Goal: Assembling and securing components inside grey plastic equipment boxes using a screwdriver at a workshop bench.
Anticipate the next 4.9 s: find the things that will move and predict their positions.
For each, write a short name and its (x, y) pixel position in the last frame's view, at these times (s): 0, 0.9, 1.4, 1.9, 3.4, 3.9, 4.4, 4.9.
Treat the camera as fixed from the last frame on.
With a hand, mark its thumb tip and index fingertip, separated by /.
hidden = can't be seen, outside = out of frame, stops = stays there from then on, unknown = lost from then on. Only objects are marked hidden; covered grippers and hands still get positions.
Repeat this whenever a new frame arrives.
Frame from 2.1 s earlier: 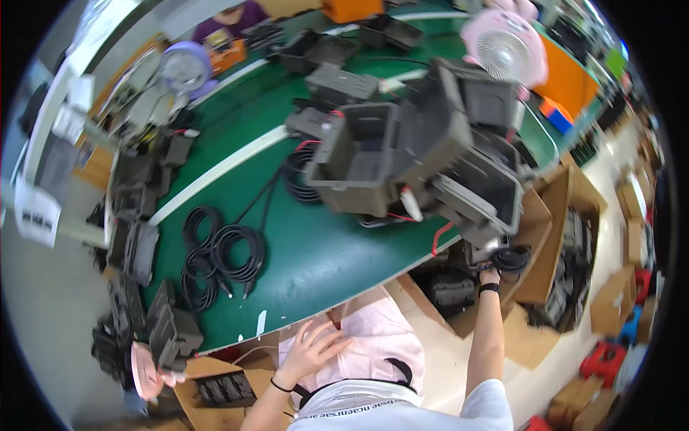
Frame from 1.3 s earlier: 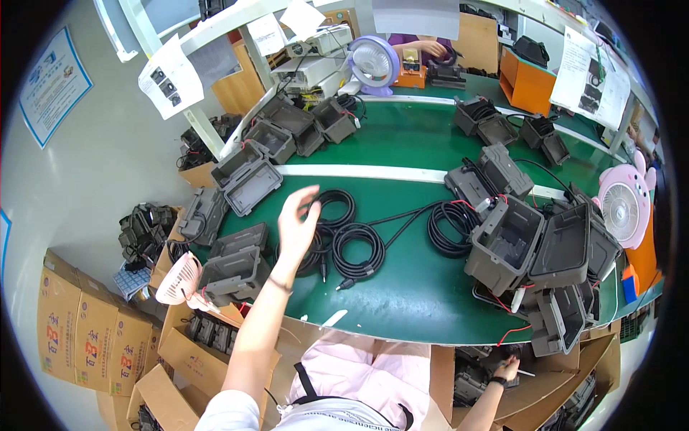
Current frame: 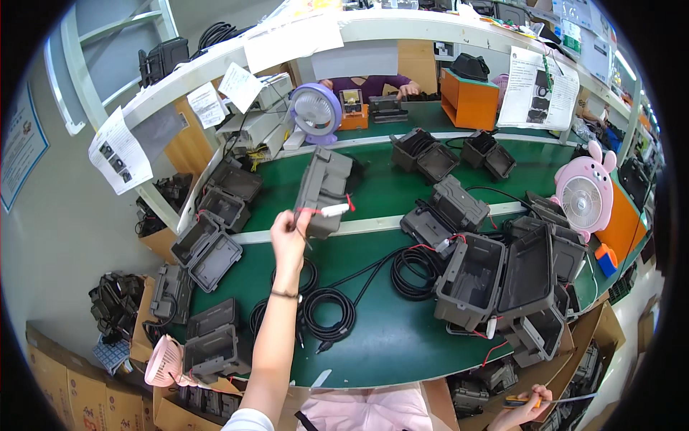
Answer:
yellow-handled screwdriver: (547, 402) (405, 356) (406, 356) (406, 351) (414, 379) (413, 348) (417, 334) (424, 365)
grey plastic equipment box: (325, 190) (332, 367) (316, 366) (322, 351) (340, 365) (337, 365) (332, 361) (330, 360)
coiled black cable: (353, 172) (352, 263) stops
left hand: (307, 210)/(294, 230) (313, 423)/(329, 425) (282, 389)/(290, 382) (300, 410)/(295, 393) (299, 412)/(294, 395) (302, 398)/(311, 387) (299, 394)/(306, 384) (311, 383)/(277, 369)
right hand: (541, 389)/(542, 389) (387, 381)/(390, 357) (373, 373)/(381, 346) (375, 365)/(381, 349) (387, 386)/(397, 375) (385, 376)/(392, 355) (382, 343)/(396, 324) (384, 373)/(389, 368)

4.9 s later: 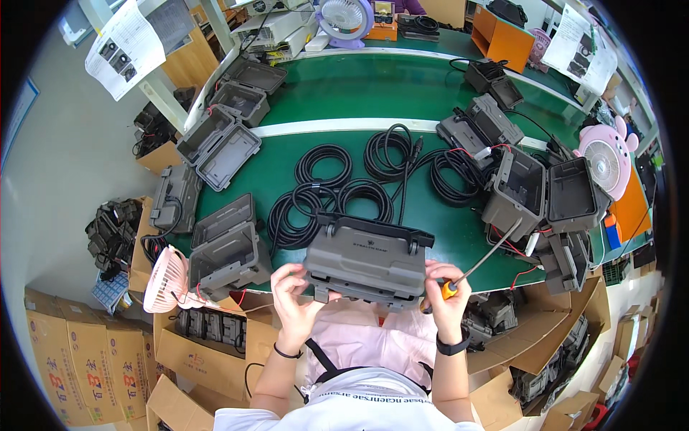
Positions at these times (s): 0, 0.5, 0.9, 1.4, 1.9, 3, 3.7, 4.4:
yellow-handled screwdriver: (467, 274) (449, 278) (450, 278) (470, 277) (442, 280) (437, 270) (438, 231) (416, 276)
grey plastic equipment box: (367, 262) (368, 261) (365, 268) (364, 275) (360, 262) (366, 252) (367, 249) (372, 233)
left hand: (338, 294)/(301, 277) (340, 288)/(314, 286) (335, 309)/(314, 302) (340, 317)/(317, 312) (335, 283)/(315, 283) (328, 274)/(309, 229) (344, 266)/(311, 229) (365, 211)/(373, 185)
right hand: (424, 281)/(431, 274) (400, 304)/(418, 270) (406, 301)/(424, 264) (415, 297)/(430, 265) (402, 297)/(409, 273) (399, 287)/(408, 272) (407, 253)/(420, 220) (438, 302)/(433, 280)

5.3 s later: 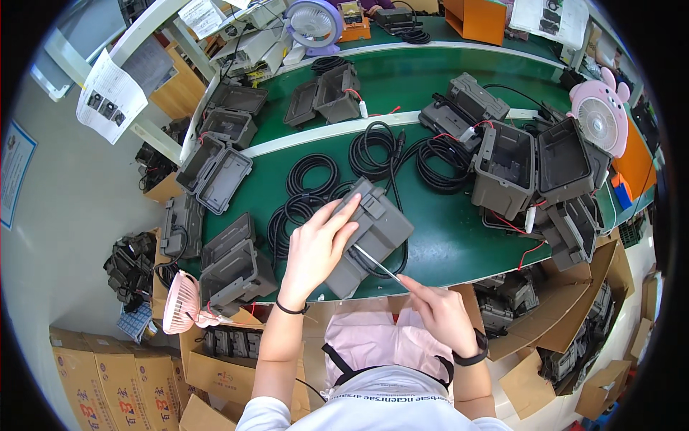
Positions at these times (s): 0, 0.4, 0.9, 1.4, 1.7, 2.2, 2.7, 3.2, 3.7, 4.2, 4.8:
yellow-handled screwdriver: (393, 276) (387, 284) (385, 294) (491, 285) (455, 274) (445, 265) (476, 287) (490, 275) (486, 278) (483, 277) (493, 259)
grey plastic equipment box: (364, 238) (365, 236) (370, 236) (421, 253) (402, 266) (389, 263) stops
coiled black cable: (375, 152) (375, 152) (375, 152) (375, 152) (372, 149) (376, 148) (421, 224) (427, 223) (426, 222) (434, 219) (438, 214)
left hand: (355, 224)/(359, 195) (352, 222)/(351, 194) (360, 235)/(364, 209) (431, 269)/(440, 244) (403, 167)/(387, 141) (380, 199)/(388, 157) (417, 283)/(435, 271) (423, 282)/(435, 268) (422, 279)/(436, 263) (431, 273)/(438, 260) (433, 266)/(445, 251)
right hand: (417, 299)/(406, 275) (412, 309)/(399, 286) (402, 316)/(393, 294) (457, 305)/(473, 271) (421, 301)/(446, 264) (420, 280)/(435, 246) (450, 290)/(457, 270) (438, 286)/(449, 274) (437, 282)/(452, 271) (435, 284)/(454, 269) (453, 263)/(461, 268)

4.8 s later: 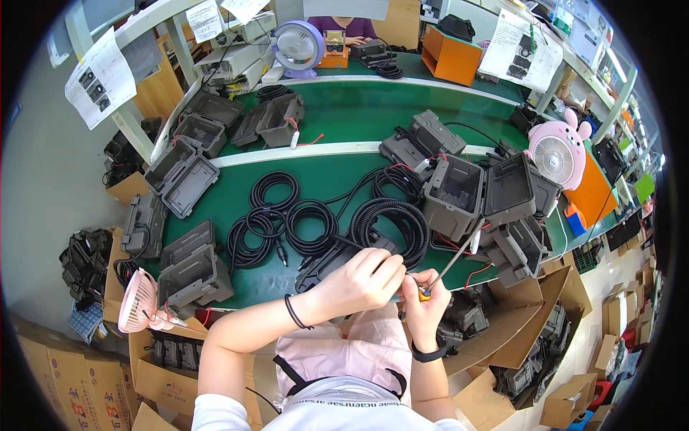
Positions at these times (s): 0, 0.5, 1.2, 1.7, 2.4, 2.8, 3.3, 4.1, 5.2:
yellow-handled screwdriver: (440, 275) (437, 278) (432, 290) (440, 274) (420, 279) (422, 280) (414, 294) (398, 288) (291, 205)
grey plastic equipment box: (339, 264) (339, 264) (339, 264) (339, 264) (339, 264) (339, 264) (339, 264) (336, 273) (177, 182)
coiled black cable: (390, 233) (390, 235) (389, 230) (380, 230) (372, 238) (373, 239) (373, 234) (365, 245) (119, 183)
left hand: (383, 279)/(394, 266) (381, 276)/(391, 264) (379, 272)/(389, 261) (362, 288)/(357, 270) (368, 290)/(381, 276) (369, 286)/(377, 275) (366, 284)/(376, 274) (348, 319)/(360, 285) (156, 202)/(133, 177)
right hand: (402, 278)/(409, 283) (396, 280)/(407, 279) (388, 282)/(407, 269) (393, 286)/(405, 274) (384, 294)/(393, 292) (382, 295)/(393, 294) (377, 295)/(395, 287) (386, 319)/(394, 268) (294, 232)/(304, 211)

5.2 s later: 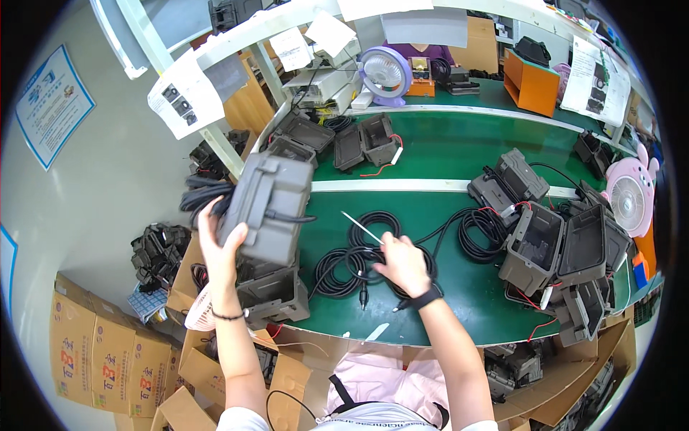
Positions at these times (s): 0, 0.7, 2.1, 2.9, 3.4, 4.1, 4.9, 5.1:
yellow-handled screwdriver: (377, 239) (450, 277) (493, 349) (466, 332) (465, 333) (458, 336) (470, 292) (488, 300)
grey plastic equipment box: (267, 209) (311, 217) stops
grey plastic equipment box: (367, 143) (367, 143) (389, 269) (403, 316) (405, 316) (402, 308) stops
coiled black cable: (207, 201) (267, 198) (257, 216) stops
coiled black cable: (338, 123) (338, 123) (426, 197) (431, 210) stops
left hand: (245, 226)/(222, 198) (293, 216)/(267, 213) (358, 312)/(349, 304) (355, 375)/(369, 368) (356, 371)/(360, 366) (367, 327)/(353, 328) (367, 356)/(383, 338) (360, 347)/(376, 338)
right hand: (376, 266)/(389, 246) (448, 294)/(452, 290) (475, 349)/(480, 339) (443, 337)/(457, 313) (445, 336)/(456, 314) (433, 340)/(448, 318) (445, 299)/(461, 265) (447, 305)/(471, 278)

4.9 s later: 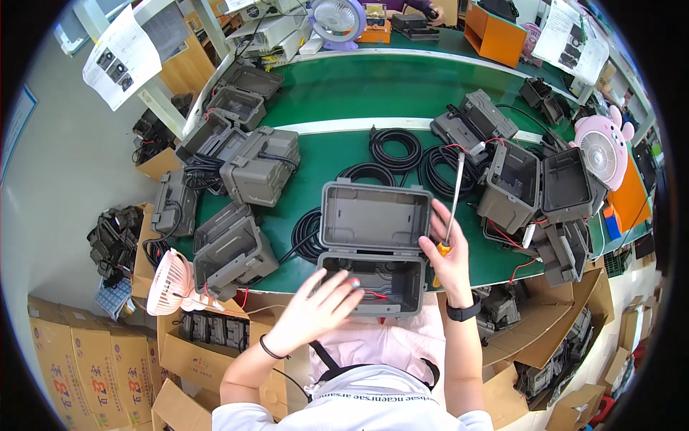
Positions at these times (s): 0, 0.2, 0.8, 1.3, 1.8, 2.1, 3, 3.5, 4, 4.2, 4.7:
yellow-handled screwdriver: (448, 232) (468, 239) (443, 262) (439, 259) (444, 262) (448, 254) (432, 228) (426, 248) (391, 266) (389, 269) (383, 275)
grey plastic equipment box: (374, 259) (374, 259) (370, 247) (371, 245) (368, 245) (368, 244) (365, 237) (354, 212) (358, 220) stops
left hand: (345, 312)/(359, 291) (336, 304)/(351, 292) (353, 267)/(313, 254) (358, 268)/(329, 242) (352, 262)/(325, 249) (354, 262)/(325, 248) (337, 248)/(311, 206) (358, 215)/(363, 179) (343, 209)/(352, 183) (342, 211)/(352, 184) (343, 221)/(351, 192)
right hand: (421, 241)/(435, 203) (424, 247)/(447, 217) (400, 280)/(428, 234) (397, 275)/(420, 240) (398, 272)/(418, 251) (407, 262)/(415, 251) (402, 247)/(424, 201) (429, 260)/(427, 244) (408, 285)/(400, 264) (405, 288)/(399, 268) (399, 294)/(391, 275)

